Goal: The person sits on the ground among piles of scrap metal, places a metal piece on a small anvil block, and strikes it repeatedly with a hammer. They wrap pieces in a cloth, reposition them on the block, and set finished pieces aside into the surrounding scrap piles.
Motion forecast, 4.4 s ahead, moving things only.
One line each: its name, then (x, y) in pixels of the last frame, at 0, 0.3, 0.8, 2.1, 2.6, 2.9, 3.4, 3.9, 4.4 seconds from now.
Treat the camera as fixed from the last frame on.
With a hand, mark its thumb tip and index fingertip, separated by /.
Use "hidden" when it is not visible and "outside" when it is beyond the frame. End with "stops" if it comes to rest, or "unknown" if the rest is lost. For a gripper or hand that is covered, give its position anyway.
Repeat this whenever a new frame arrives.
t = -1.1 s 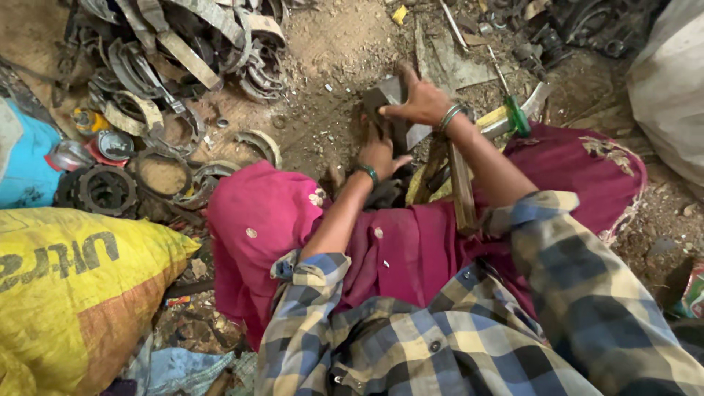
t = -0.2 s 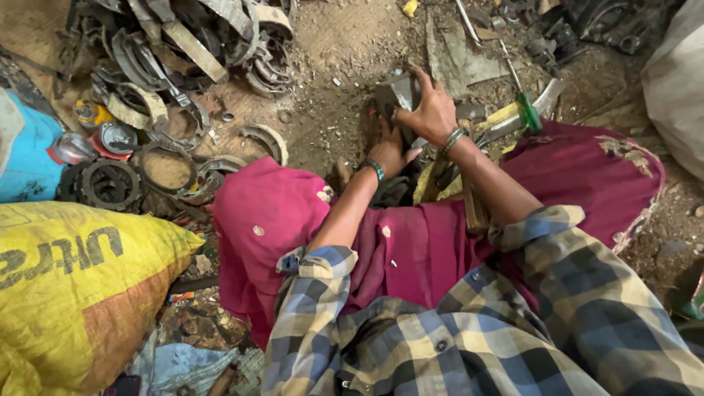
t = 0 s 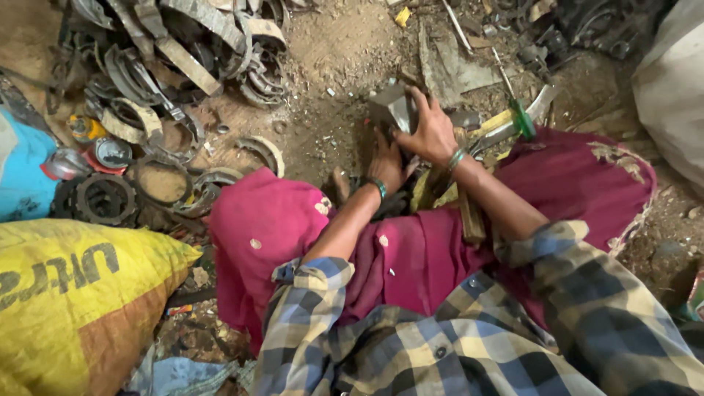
dark grey cloth: (394, 205) (394, 205) (394, 205) (375, 156) (386, 159) (382, 168) (398, 190) (385, 179) (391, 179)
curved metal piece with beige lining: hidden hidden hidden (330, 105) (345, 108) (355, 114) (389, 152) (339, 132) (358, 139)
left hand: (421, 157)/(395, 123) (418, 156)/(389, 125) (421, 148)/(391, 114) (350, 119)/(321, 100) (370, 130)/(329, 103) (382, 143)/(345, 109) (409, 168)/(393, 143) (365, 141)/(354, 129) (379, 156)/(373, 140)
right hand: (393, 132)/(409, 80) (387, 125)/(400, 74) (384, 115)/(404, 59) (389, 149)/(391, 133) (412, 141)/(414, 116) (379, 174)/(398, 126) (390, 172)/(394, 135) (399, 162)/(398, 124) (399, 162)/(399, 123)

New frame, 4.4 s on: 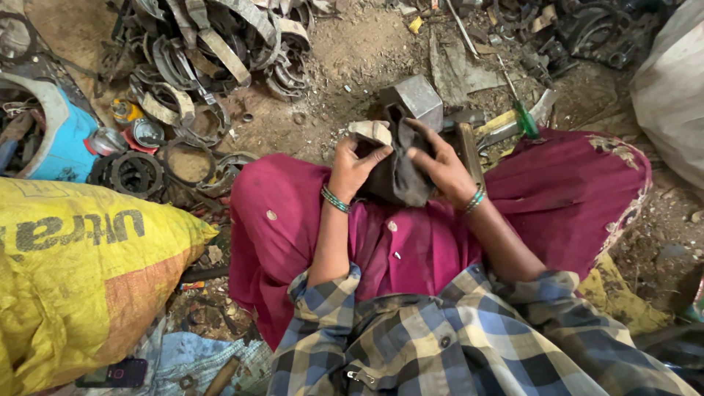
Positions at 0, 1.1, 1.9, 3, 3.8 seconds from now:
dark grey cloth: (400, 163) (420, 163) (387, 148) (380, 146) (393, 137)
curved metal piece with beige lining: (371, 133) (458, 109) (392, 117) (380, 128) (390, 122)
wooden-handled hammer: (471, 161) (471, 161) (471, 161) (467, 169) (442, 132)
left hand: (390, 149)/(384, 135) (404, 163)/(401, 149) (410, 162)/(381, 119) (383, 153)/(368, 123) (392, 142)/(376, 118)
right hand: (408, 156)/(410, 121) (437, 132)/(462, 117) (416, 160)/(404, 143) (459, 167)/(450, 171) (429, 163)/(449, 151)

